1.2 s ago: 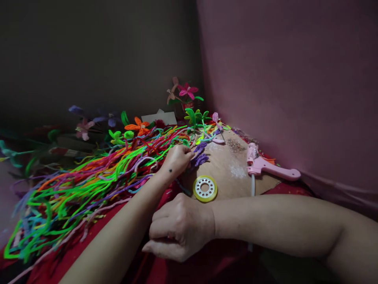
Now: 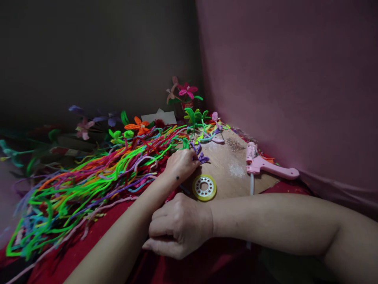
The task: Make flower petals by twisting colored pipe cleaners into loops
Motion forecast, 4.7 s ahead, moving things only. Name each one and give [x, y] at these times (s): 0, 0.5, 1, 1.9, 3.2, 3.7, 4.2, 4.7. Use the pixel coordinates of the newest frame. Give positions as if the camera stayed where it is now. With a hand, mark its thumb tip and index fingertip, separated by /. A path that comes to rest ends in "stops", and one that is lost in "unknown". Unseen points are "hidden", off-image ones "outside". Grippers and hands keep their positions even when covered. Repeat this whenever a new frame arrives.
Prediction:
purple pipe cleaner: [121, 191] [113, 195] [107, 198] [133, 184] [125, 197] [137, 210] [133, 198] [125, 207]
left hand: [200, 163]/[198, 162] [169, 159]/[168, 164] [103, 200]/[105, 199] [129, 205]/[136, 206] [130, 205]/[133, 197] [134, 201]/[143, 195] [146, 206]/[152, 198] [137, 207]/[141, 203]
right hand: [144, 253]/[164, 244] [144, 255]/[165, 245] [167, 162]/[170, 170] [131, 181]/[141, 184] [139, 189]/[141, 184] [154, 207]/[150, 214] [157, 214]/[155, 222] [135, 219]/[142, 229]

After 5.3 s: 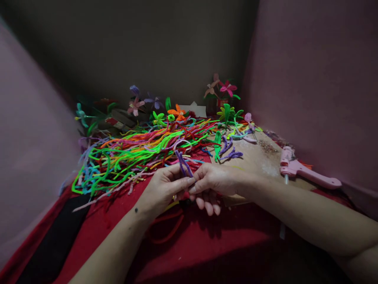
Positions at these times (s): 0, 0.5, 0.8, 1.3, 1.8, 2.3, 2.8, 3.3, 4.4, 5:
purple pipe cleaner: [185, 167] [177, 164] [177, 163] [174, 164] [176, 164] [179, 166] [183, 169] stops
left hand: [195, 180]/[195, 179] [185, 170]/[181, 166] [186, 168]/[182, 167] [186, 168]/[185, 175] [187, 168]/[186, 177] [185, 165]/[181, 171] [185, 164]/[182, 168] [187, 167]/[186, 170] [186, 167]/[182, 176] [183, 169]/[184, 167]
right hand: [192, 196]/[194, 201] [189, 177]/[186, 187] [188, 175]/[187, 184] [186, 176]/[187, 184] [188, 179]/[190, 183] [186, 176]/[187, 180] [187, 175]/[186, 183] [187, 178]/[187, 184] [188, 174]/[189, 179] [189, 172]/[190, 176]

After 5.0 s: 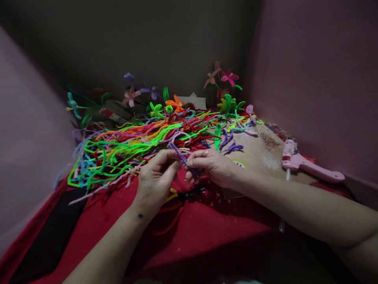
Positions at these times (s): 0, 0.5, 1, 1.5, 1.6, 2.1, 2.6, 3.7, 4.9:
purple pipe cleaner: [184, 161] [185, 165] [182, 175] [182, 167] [182, 164] [188, 164] [180, 163] [185, 177] [192, 186]
left hand: [181, 162]/[182, 160] [178, 166]/[180, 167] [182, 180]/[182, 184] [181, 166]/[176, 173] [176, 164]/[174, 160] [186, 172]/[181, 179] [176, 163]/[174, 169] [180, 168]/[180, 173] [181, 173]/[184, 172]
right hand: [187, 165]/[189, 169] [188, 170]/[189, 174] [189, 181]/[193, 186] [191, 170]/[191, 176] [190, 165]/[191, 174] [192, 180]/[193, 187] [184, 169]/[189, 177] [184, 179]/[188, 183] [186, 183]/[188, 186]

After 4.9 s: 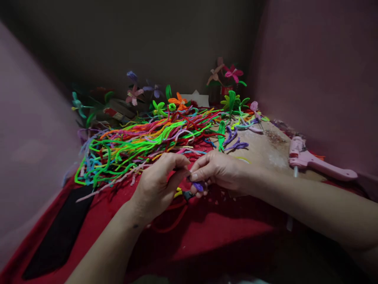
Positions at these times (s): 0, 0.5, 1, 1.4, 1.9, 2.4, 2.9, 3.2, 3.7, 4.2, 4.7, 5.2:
purple pipe cleaner: [197, 184] [190, 171] [189, 171] [190, 171] [190, 173] [192, 175] [190, 160] [191, 159] [194, 158] [193, 158] [197, 159] [193, 158]
left hand: [185, 171]/[189, 170] [189, 170]/[186, 178] [185, 166]/[185, 170] [191, 165]/[187, 172] [191, 165]/[184, 175] [192, 163]/[186, 168] [194, 170]/[186, 174] [193, 167]/[186, 168] [191, 171]/[192, 170] [187, 169]/[188, 169] [194, 173]/[195, 176] [191, 168]/[193, 172]
right hand: [190, 181]/[193, 184] [192, 173]/[191, 180] [187, 178]/[189, 183] [188, 176]/[190, 183] [195, 180]/[193, 186] [189, 173]/[192, 177] [192, 167]/[196, 169] [195, 166]/[196, 169] [196, 169]/[193, 167] [195, 166]/[194, 169] [196, 166]/[196, 164] [193, 162]/[194, 169]

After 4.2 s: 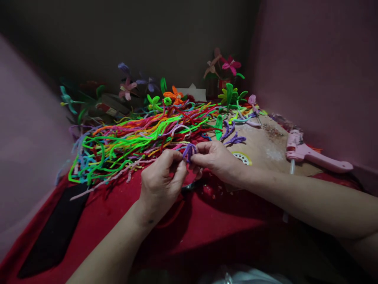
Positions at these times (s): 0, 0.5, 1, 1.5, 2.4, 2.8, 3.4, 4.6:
left hand: [183, 164]/[184, 164] [190, 169]/[191, 171] [186, 164]/[189, 167] [186, 167]/[181, 180] [197, 169]/[190, 167] [196, 169]/[190, 170] [193, 169]/[191, 164] [191, 163]/[184, 163]
right hand: [191, 162]/[190, 164] [192, 161]/[192, 159] [188, 157]/[190, 164] [189, 165]/[190, 169] [192, 155]/[194, 159] [192, 157]/[194, 159] [191, 159]/[193, 161] [190, 157]/[193, 155]

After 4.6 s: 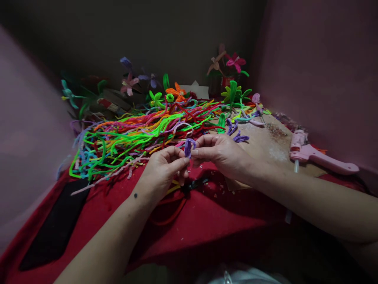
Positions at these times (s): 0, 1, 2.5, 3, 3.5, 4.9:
purple pipe cleaner: [189, 148] [191, 147] [196, 153] [193, 148] [197, 151] [185, 156]
left hand: [193, 160]/[186, 161] [193, 159]/[189, 158] [199, 164]/[193, 166] [193, 159]/[190, 162] [191, 161]/[192, 162] [189, 153]/[189, 155]
right hand: [192, 154]/[196, 153] [193, 151]/[196, 157] [193, 145]/[197, 150] [192, 153]/[196, 159] [196, 158]/[199, 157] [187, 165]/[191, 171]

